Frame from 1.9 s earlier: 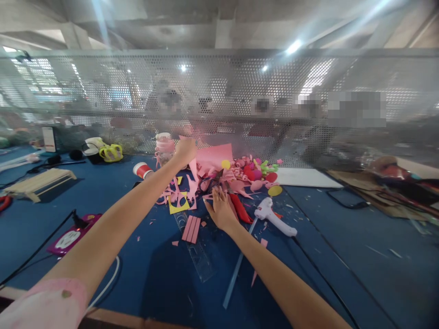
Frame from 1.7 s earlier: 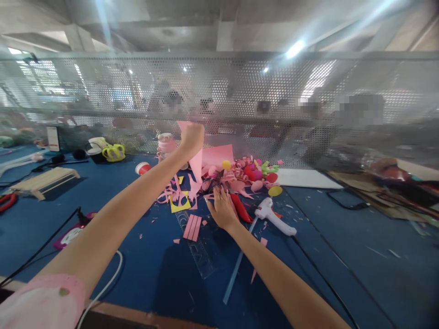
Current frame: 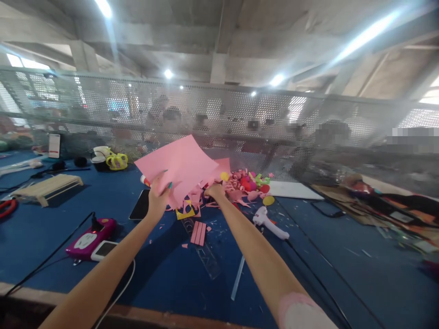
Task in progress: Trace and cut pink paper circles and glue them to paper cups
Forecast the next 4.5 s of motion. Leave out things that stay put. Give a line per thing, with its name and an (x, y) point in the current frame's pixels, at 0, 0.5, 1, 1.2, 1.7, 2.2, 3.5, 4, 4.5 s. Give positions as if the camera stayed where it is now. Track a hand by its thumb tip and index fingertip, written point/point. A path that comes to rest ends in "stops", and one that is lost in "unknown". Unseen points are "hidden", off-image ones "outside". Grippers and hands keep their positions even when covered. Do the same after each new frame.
large pink paper sheet: (180, 166) (180, 164) (185, 163) (186, 162) (196, 169) (199, 170) stops
blue-handled scissors: hidden hidden (235, 189) (234, 201) (227, 213) (226, 212) (225, 211) stops
left hand: (171, 184)/(166, 173) (172, 183)/(165, 171) (176, 185)/(166, 170) (176, 185)/(165, 169) (182, 190)/(172, 171) stops

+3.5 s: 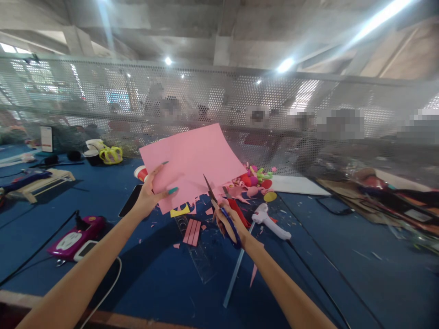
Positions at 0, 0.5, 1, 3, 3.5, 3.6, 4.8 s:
large pink paper sheet: (192, 164) (191, 164) (193, 164) (201, 172) (203, 177) (204, 177) (193, 182)
left hand: (173, 189)/(162, 165) (172, 189)/(162, 164) (173, 189)/(162, 165) (176, 194)/(168, 168) (182, 199)/(175, 171) stops

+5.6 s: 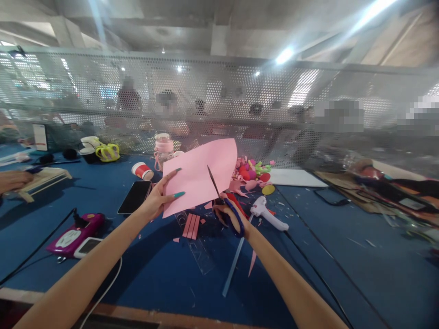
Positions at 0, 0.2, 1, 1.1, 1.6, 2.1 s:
left hand: (180, 195)/(178, 171) (183, 198)/(179, 172) (186, 202)/(183, 176) stops

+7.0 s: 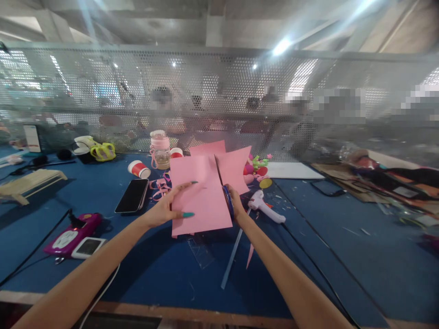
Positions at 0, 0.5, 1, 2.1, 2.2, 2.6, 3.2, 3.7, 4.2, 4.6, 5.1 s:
large pink paper sheet: (200, 194) (200, 194) (197, 192) (181, 180) (180, 179) (180, 181) (176, 171) (195, 195) (225, 181) (224, 179) (228, 181)
smaller pink paper piece: (235, 169) (235, 169) (235, 169) (224, 181) (224, 179) (217, 151) (196, 173) stops
blue-handled scissors: (224, 187) (223, 188) (224, 196) (216, 216) stops
left hand: (190, 214)/(192, 184) (189, 214)/(191, 183) (187, 209)/(188, 181) (173, 191)/(169, 168) (172, 192)/(168, 168) (170, 193)/(166, 167) (168, 186)/(159, 163) (185, 200)/(179, 173) (201, 238)/(209, 214) (195, 229)/(208, 214) (190, 209)/(185, 190)
right hand: (220, 192)/(222, 194) (219, 191)/(222, 194) (217, 190)/(220, 194) (233, 180)/(249, 174) (233, 179)/(246, 174) (229, 155)/(232, 160) (220, 170)/(219, 168) (212, 198)/(215, 195) (227, 186)/(226, 192) (228, 186)/(233, 193) (232, 185)/(234, 196)

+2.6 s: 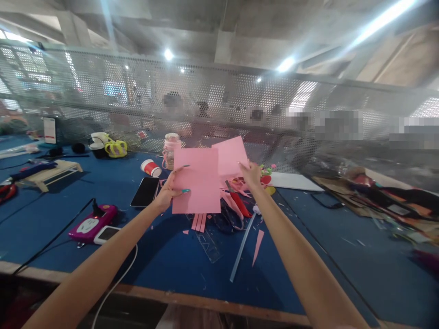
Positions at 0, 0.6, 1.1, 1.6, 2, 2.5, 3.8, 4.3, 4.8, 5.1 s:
large pink paper sheet: (196, 181) (193, 172) (211, 195) (237, 185) (236, 182) (240, 185) (224, 228) (207, 193) (211, 200) (232, 219)
smaller pink paper piece: (232, 157) (223, 175) stops
bunch of pink strips: (199, 221) (199, 221) hidden hidden hidden (201, 215) hidden hidden hidden (205, 214)
left hand: (185, 192)/(183, 168) (183, 185)/(176, 163) (201, 199)/(194, 174) (211, 236)/(219, 214) (205, 227)/(218, 214) (201, 208)/(197, 191) (212, 214)/(211, 211) (197, 192)/(196, 189) (198, 196)/(194, 191) (177, 168)/(164, 158)
right hand: (239, 162)/(240, 167) (232, 174)/(230, 173) (224, 200)/(226, 197) (237, 190)/(236, 195) (239, 190)/(242, 197) (242, 189)/(243, 199) unknown

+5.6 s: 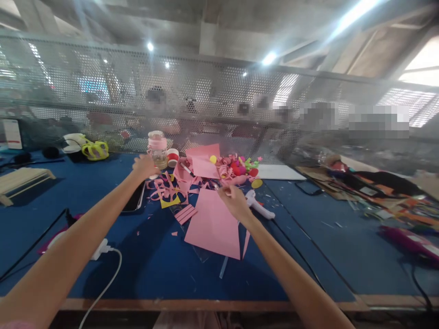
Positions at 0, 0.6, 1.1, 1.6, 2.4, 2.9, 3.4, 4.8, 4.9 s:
large pink paper sheet: (215, 223) (211, 224) (210, 227) (205, 231) (214, 235) (214, 235) (216, 237) (201, 236) (200, 238)
red and white paper cup: (144, 168) (223, 193) (229, 190) (216, 197) (218, 199) (222, 197) (226, 195) (219, 191) (215, 194)
clear plastic stencil ruler: (197, 249) (197, 249) hidden hidden hidden (152, 233) (143, 226) stops
left hand: (166, 172)/(151, 157) (192, 211)/(197, 195) (210, 251)/(214, 218) (190, 213)/(187, 205) (194, 227)/(197, 204) (169, 215)/(182, 200) (215, 239)/(214, 206) (207, 239)/(206, 214) (210, 217)/(203, 192)
right hand: (216, 187)/(220, 190) (226, 185)/(226, 185) (235, 182)/(231, 185) (221, 188)/(219, 193) (224, 188)/(219, 192) unknown

